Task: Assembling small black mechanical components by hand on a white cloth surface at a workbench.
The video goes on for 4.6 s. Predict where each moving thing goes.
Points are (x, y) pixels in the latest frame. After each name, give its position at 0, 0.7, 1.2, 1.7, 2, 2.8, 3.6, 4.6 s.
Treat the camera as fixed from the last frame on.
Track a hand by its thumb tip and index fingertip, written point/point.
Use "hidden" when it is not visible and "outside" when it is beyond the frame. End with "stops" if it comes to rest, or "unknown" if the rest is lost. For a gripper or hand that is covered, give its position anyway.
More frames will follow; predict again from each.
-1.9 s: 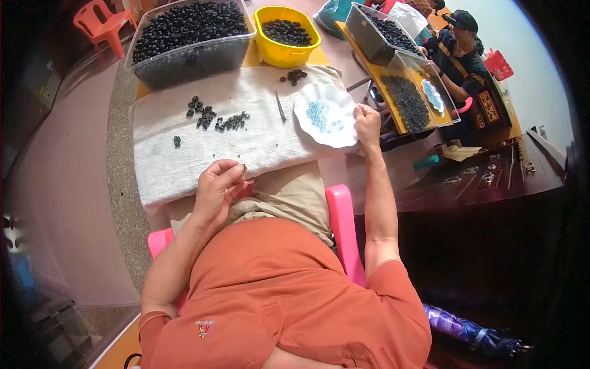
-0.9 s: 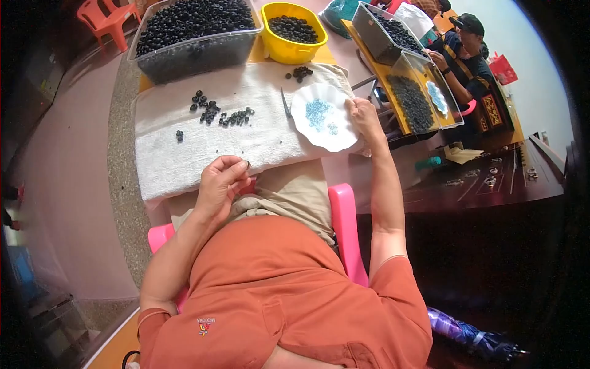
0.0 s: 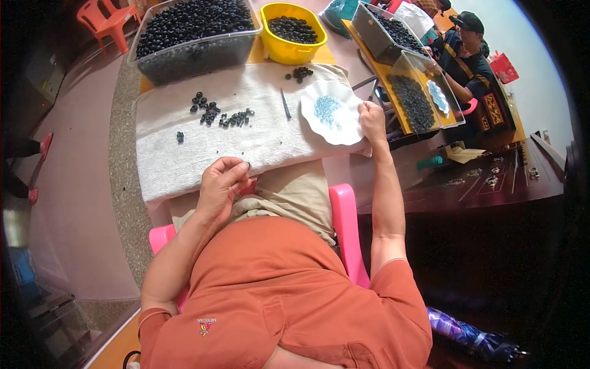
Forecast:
left hand: (243, 166)/(241, 164) (243, 165)/(241, 163) (243, 166)/(241, 164) (243, 166)/(242, 164) (248, 169)/(246, 166) (254, 175)/(252, 171) (254, 173)/(251, 170) (249, 171)/(249, 165)
right hand: (361, 103)/(358, 105) (363, 107)/(362, 111) (349, 94)/(358, 96) (357, 95)/(356, 100) (357, 97)/(357, 101) (331, 119)/(328, 118) (336, 121)/(333, 116) (259, 166)/(258, 163)

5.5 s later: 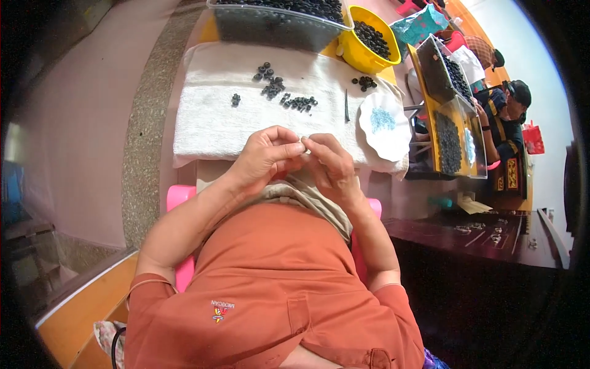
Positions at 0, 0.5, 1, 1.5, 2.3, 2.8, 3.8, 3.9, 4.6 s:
small black plastic insert: hidden hidden hidden hidden hidden hidden (323, 83) (323, 83) (326, 100)
right hand: (308, 155)/(304, 140) (302, 99)/(302, 90) (287, 85)/(284, 76) (290, 88)/(288, 81) (288, 88)/(286, 82) (297, 84)/(294, 79) (327, 81)/(322, 86) (327, 82)/(322, 87) (329, 99)/(324, 99)

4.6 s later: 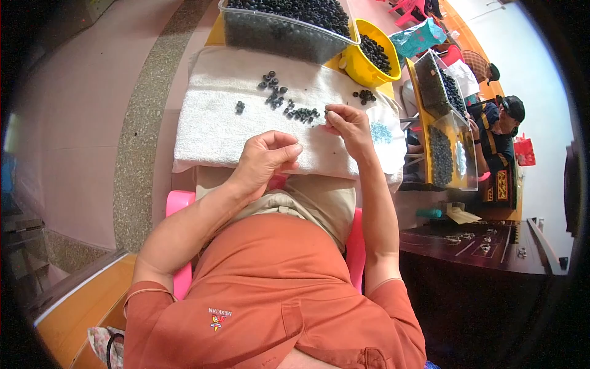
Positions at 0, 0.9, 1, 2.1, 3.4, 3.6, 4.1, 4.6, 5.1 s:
round black plastic cap: hidden hidden hidden (303, 154) (297, 148) (300, 147) (304, 147) (307, 146) (313, 136)
small black plastic insert: (327, 112) (316, 125) (314, 125) (304, 150) hidden hidden hidden hidden hidden
right hand: (330, 111)/(326, 110) (322, 124)/(316, 120) (321, 125)/(314, 121) (309, 146)/(302, 150) (292, 158)/(299, 139) (297, 154)/(302, 139) (303, 158)/(307, 143) (306, 154)/(310, 140) (310, 142)/(317, 128)

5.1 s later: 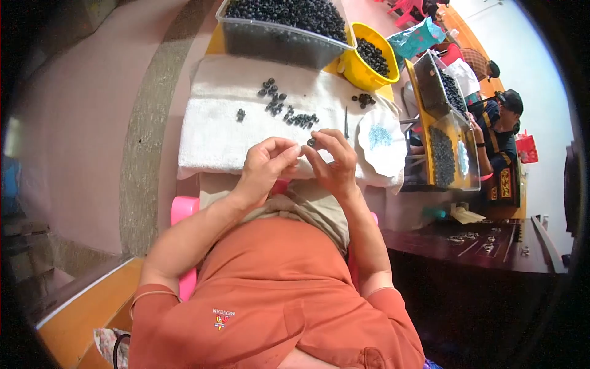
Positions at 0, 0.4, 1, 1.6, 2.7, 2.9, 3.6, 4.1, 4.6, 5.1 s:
round black plastic cap: (312, 142) (353, 97) hidden hidden hidden hidden hidden hidden hidden hidden
round black plastic cap: hidden hidden hidden (296, 102) (290, 142) (292, 143) (286, 142) (286, 145) (287, 148) (289, 150)
left hand: (295, 149)/(297, 149) (300, 163)/(300, 159) (304, 159)/(299, 150) (296, 151)/(293, 144) (288, 147)/(288, 141) (289, 146)/(289, 143) (284, 144)/(288, 138) (282, 143)/(286, 139) (283, 145)/(287, 142) (286, 148)/(289, 145)
right hand: (309, 148)/(315, 134) (357, 92)/(362, 80) (312, 95)/(308, 87) (299, 108)/(296, 99) (296, 150)/(293, 139) (296, 149)/(296, 141) (320, 131)/(319, 126) (378, 149)/(377, 144) (381, 151)/(380, 146) (381, 153)/(382, 152)

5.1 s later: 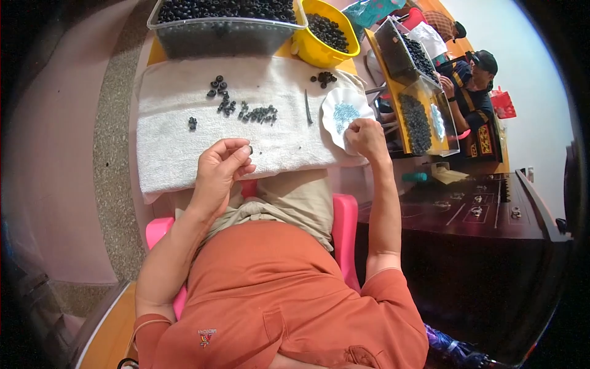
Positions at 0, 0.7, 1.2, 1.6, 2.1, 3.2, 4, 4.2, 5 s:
round black plastic cap: (250, 149) (255, 151) (261, 153) (268, 161) (259, 154) (241, 136) (242, 138) (244, 139) (259, 152)
small black plastic insert: hidden hidden hidden hidden hidden hidden (275, 123) (274, 127) (260, 147)
left hand: (246, 149)/(249, 144) (249, 150)/(253, 146) (254, 154)/(258, 149) (260, 159)/(262, 157) (252, 153)/(254, 152) (231, 136)/(234, 128) (234, 136)/(236, 130) (236, 138)/(239, 131) (254, 151)/(257, 146)
right hand: (351, 131)/(352, 129) (351, 130)/(349, 125) (266, 157)/(266, 153) (274, 166)/(272, 161) (265, 164)/(259, 149) (273, 124)/(275, 116) (280, 129)/(279, 123) (278, 132)/(277, 127) (266, 154)/(262, 146)

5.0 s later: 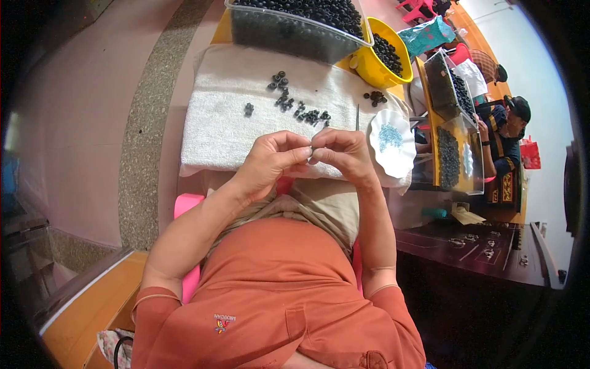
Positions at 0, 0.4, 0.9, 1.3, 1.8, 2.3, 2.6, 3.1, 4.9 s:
left hand: (306, 150)/(309, 146) (305, 151)/(307, 148) (302, 147)/(303, 144) (297, 148)/(296, 145) (298, 145)/(299, 143) (302, 145)/(304, 143) (302, 146)/(304, 145) (298, 146)/(300, 143) (304, 158)/(306, 155)
right hand: (316, 155)/(314, 147) (314, 156)/(311, 148) (308, 159)/(312, 141) (300, 158)/(306, 140) (300, 155)/(309, 137) (303, 152)/(314, 135) (304, 150)/(312, 137) (304, 150)/(306, 139) (417, 68)/(424, 64)

